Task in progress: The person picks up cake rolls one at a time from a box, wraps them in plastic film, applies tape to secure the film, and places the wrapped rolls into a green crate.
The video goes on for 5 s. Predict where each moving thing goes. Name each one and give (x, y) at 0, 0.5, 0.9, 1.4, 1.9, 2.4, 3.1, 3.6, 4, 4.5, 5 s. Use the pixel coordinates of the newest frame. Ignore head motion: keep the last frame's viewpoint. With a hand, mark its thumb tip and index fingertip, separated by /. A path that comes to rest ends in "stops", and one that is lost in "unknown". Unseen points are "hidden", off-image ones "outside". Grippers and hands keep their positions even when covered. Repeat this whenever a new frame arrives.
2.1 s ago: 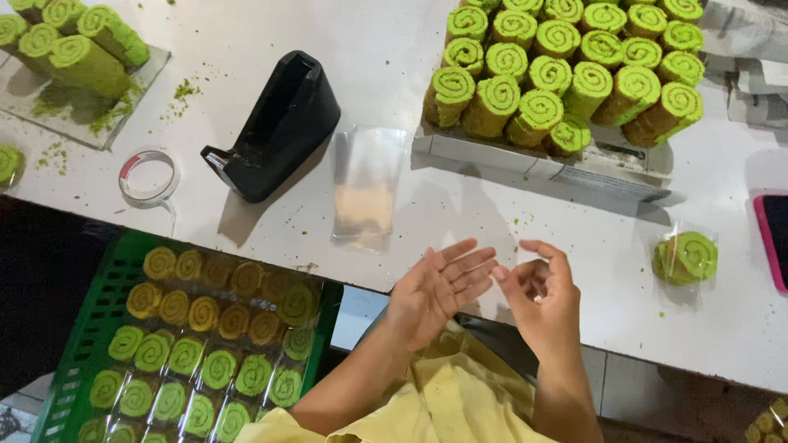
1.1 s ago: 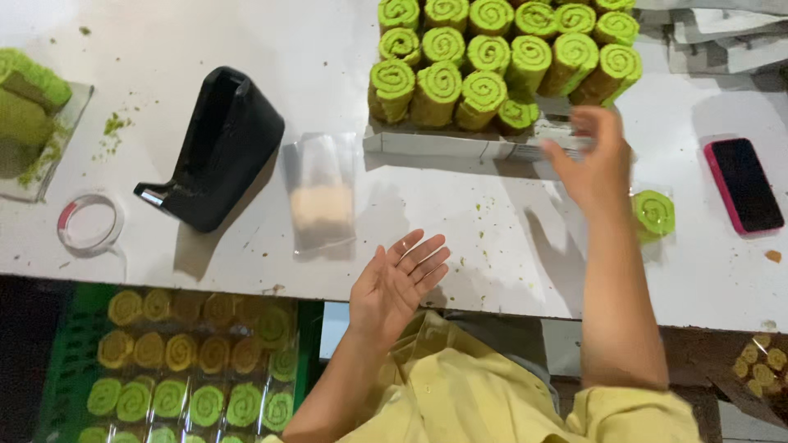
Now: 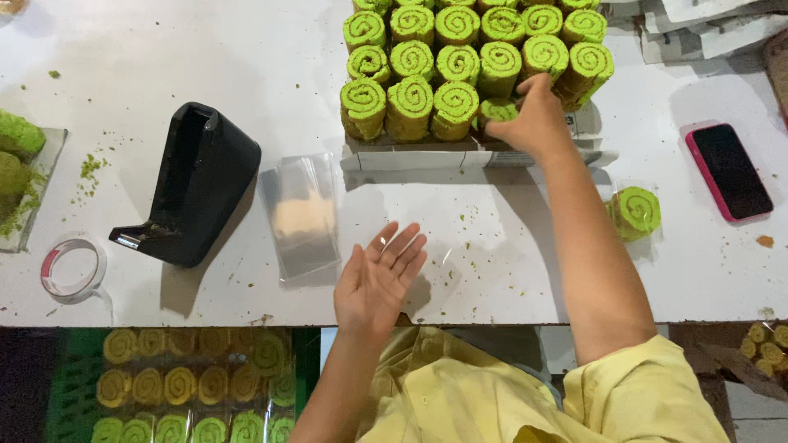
green swirl cake roll slice: (497, 113) (489, 151) (432, 205) (449, 248) (447, 240) (428, 235) (422, 239) (424, 243) (429, 253) (437, 259) (437, 260)
clear plastic film sheet: (404, 255) (421, 196) (430, 208) (445, 250) (445, 242) (430, 238) (426, 240) (430, 243) (439, 250) (437, 256) (437, 260)
left hand: (359, 246)/(395, 227) (385, 199)/(414, 171) (383, 213)/(415, 184) (401, 234)/(442, 216) (396, 234)/(436, 211) (387, 229)/(426, 208) (420, 240)/(418, 211) (426, 242)/(424, 211) (428, 251)/(427, 219) (438, 262)/(427, 226) (441, 258)/(435, 223)
right hand: (488, 127)/(521, 91) (491, 154)/(517, 124) (436, 209)/(467, 172) (471, 268)/(436, 221) (437, 263)/(459, 218) (423, 268)/(444, 237) (437, 246)/(444, 245) (453, 247)/(460, 226) (486, 231)/(488, 243) (453, 266)/(458, 277) (427, 297)/(447, 272)

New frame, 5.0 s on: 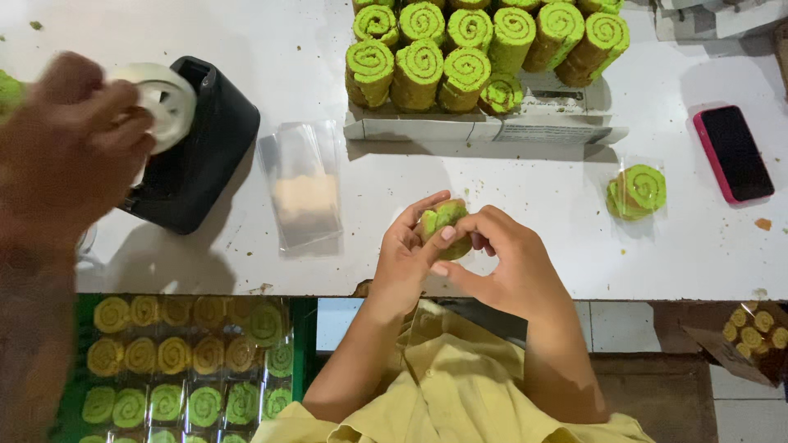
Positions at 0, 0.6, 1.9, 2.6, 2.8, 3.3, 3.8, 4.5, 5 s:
green swirl cake roll slice: (446, 229) (440, 233) (446, 230) (450, 235) (449, 234) (440, 231) (403, 233) (373, 231) (394, 229)
clear plastic film sheet: (446, 229) (440, 232) (446, 230) (450, 234) (449, 232) (441, 230) (403, 233) (373, 231) (394, 229)
left hand: (451, 226)/(444, 192) (443, 233)/(431, 178) (430, 236)/(408, 194) (439, 243)/(411, 194) (438, 241)/(411, 193) (433, 241)/(404, 191) (393, 246)/(361, 200) (181, 216)/(114, 195) (143, 184)/(144, 193)
right hand: (436, 265)/(457, 241) (452, 239)/(455, 228) (460, 234)/(460, 227) (455, 240)/(461, 231) (454, 237)/(460, 228) (442, 235)/(450, 228) (406, 242)/(407, 238) (374, 240)/(380, 229) (393, 240)/(400, 228)

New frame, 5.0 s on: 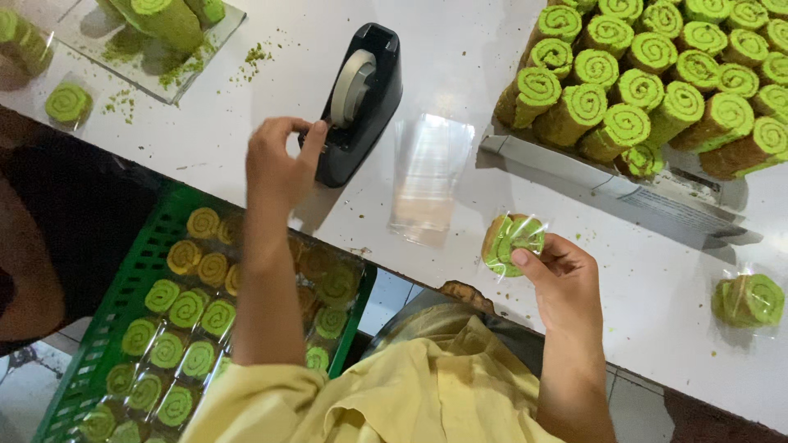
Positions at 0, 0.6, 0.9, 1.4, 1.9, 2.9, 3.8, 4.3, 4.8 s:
green swirl cake roll slice: (513, 244) (518, 248) (522, 250) (537, 256) (539, 256) (552, 258) (569, 278) outside outside
clear plastic film sheet: (513, 244) (518, 248) (522, 250) (537, 256) (539, 256) (552, 258) (569, 278) outside outside
left hand: (323, 121)/(310, 129) (304, 134)/(305, 142) (305, 156)/(311, 166) (325, 173)/(328, 172) (502, 280)/(523, 266) (536, 280)/(565, 247) (557, 277)/(522, 194) (445, 208)/(428, 173) (425, 187)/(430, 152)
right hand: (509, 253)/(518, 245) (512, 257)/(521, 247) (516, 260)/(526, 251) (533, 266)/(544, 258) (527, 262)/(535, 252) (535, 266)/(543, 258) (566, 292)/(583, 283) outside outside

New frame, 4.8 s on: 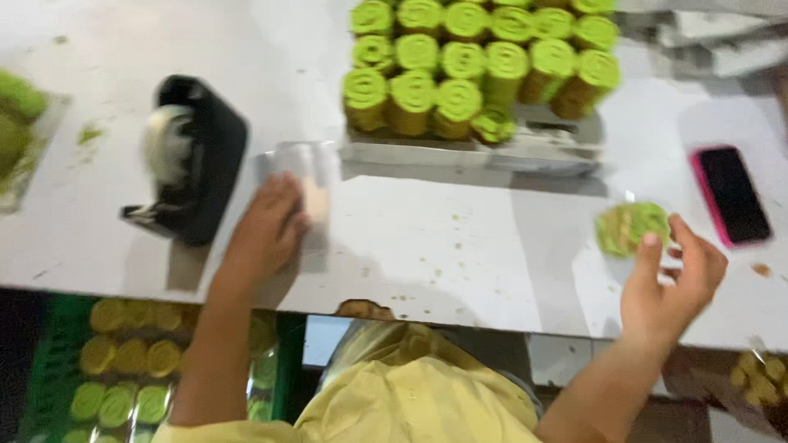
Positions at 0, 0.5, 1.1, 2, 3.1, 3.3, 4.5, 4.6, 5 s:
green swirl cake roll slice: (492, 126) (492, 126) (492, 126) (522, 109) (432, 221) (434, 225) (422, 246) (420, 249) (421, 258)
clear plastic film sheet: (299, 197) (297, 226) (380, 226) (396, 209) (431, 228) (434, 230) (423, 246) (422, 249) (432, 256)
left hand: (303, 219)/(297, 183) (301, 213)/(313, 194) (365, 221)/(389, 203) (357, 217)/(384, 197) (398, 229)/(418, 210) (402, 223)/(425, 211) (426, 245)/(429, 228) (423, 245)/(425, 232) (428, 251)/(428, 237)
right hand: (653, 236)/(676, 218) (549, 203)/(548, 185) (478, 137)/(522, 116) (503, 114)/(543, 118) (422, 245)/(448, 178) (414, 244)/(455, 187) (431, 253)/(438, 232) (430, 261)/(439, 236) (481, 242)/(484, 262)

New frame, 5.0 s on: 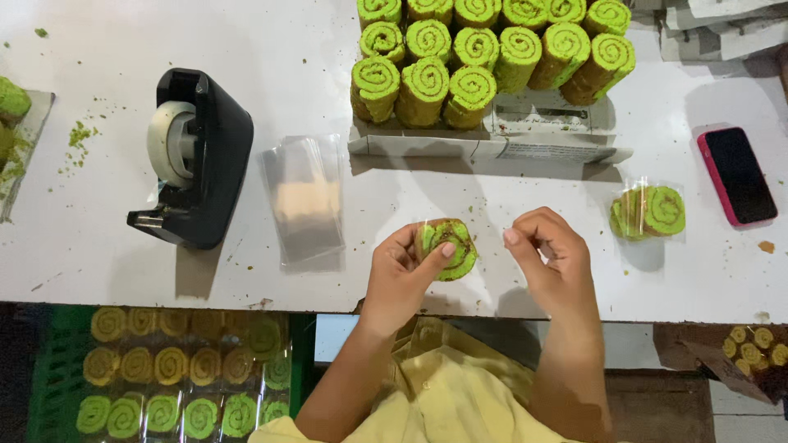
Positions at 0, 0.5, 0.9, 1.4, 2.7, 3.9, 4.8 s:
green swirl cake roll slice: (447, 249) (457, 257) (456, 255) (454, 259) (408, 245) (347, 250) (365, 252)
clear plastic film sheet: (457, 246) (457, 253) (456, 254) (455, 258) (407, 244) (348, 250) (366, 252)
left hand: (455, 242)/(451, 227) (466, 254)/(464, 235) (466, 246)/(468, 243) (462, 247)/(464, 252) (399, 256)/(390, 237) (146, 228)/(146, 227) (296, 297)/(290, 286)
right hand: (506, 229)/(508, 249) (474, 256)/(476, 274) (457, 307)/(462, 264) (495, 265)/(497, 230) (405, 252)/(414, 237) (350, 255)/(354, 238) (365, 262)/(374, 240)

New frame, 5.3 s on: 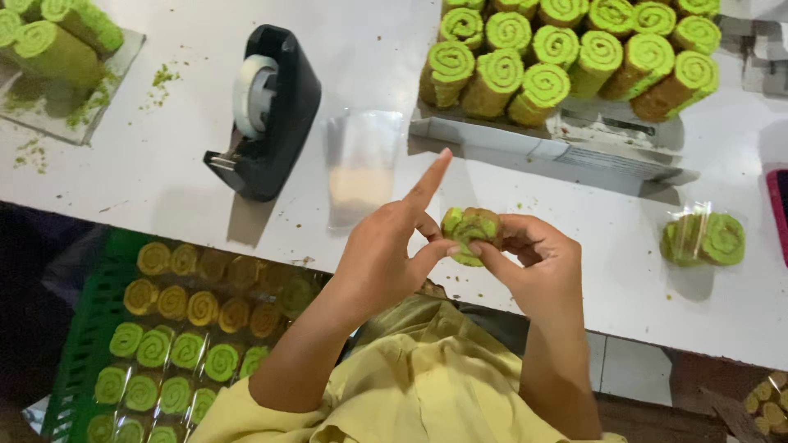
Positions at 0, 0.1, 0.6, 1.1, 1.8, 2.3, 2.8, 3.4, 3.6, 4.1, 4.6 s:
green swirl cake roll slice: (721, 239) (721, 239) (721, 239) (721, 239) (718, 232) (415, 267) (234, 316) (262, 286) hidden hidden hidden
green swirl cake roll slice: (472, 235) (482, 239) (555, 261) (728, 234) (741, 233) (422, 258) (232, 307) (263, 281) (263, 280) (269, 284) (211, 295)
stack of wrapped green cake slices: (683, 240) (683, 240) (683, 240) (683, 240) (691, 229) (416, 273) (243, 324) (267, 290) (268, 288) (270, 291) (210, 301)
clear plastic film sheet: (721, 239) (721, 239) (721, 239) (721, 239) (718, 232) (415, 267) (234, 316) (262, 286) hidden hidden hidden
clear plastic film sheet: (472, 235) (482, 239) (555, 261) (728, 234) (741, 233) (422, 258) (232, 307) (263, 281) (263, 280) (269, 284) (211, 295)
left hand: (452, 245)/(443, 154) (461, 248)/(441, 158) (513, 262)/(456, 175) (515, 226)/(494, 180) (734, 252)/(678, 211) (417, 294)/(385, 239) (225, 323)/(220, 302) (252, 288)/(241, 273) (258, 279)/(245, 265) (269, 280)/(248, 260) (287, 359)/(256, 303)
right hand: (465, 244)/(482, 225) (475, 250)/(494, 232) (540, 277)/(567, 257) (742, 231)/(757, 227) (731, 242)/(707, 243) (444, 279)/(436, 239) (366, 317)/(344, 294) (344, 335)/(336, 332) (343, 329)/(338, 332) (343, 321)/(336, 324) (362, 280)/(308, 312)

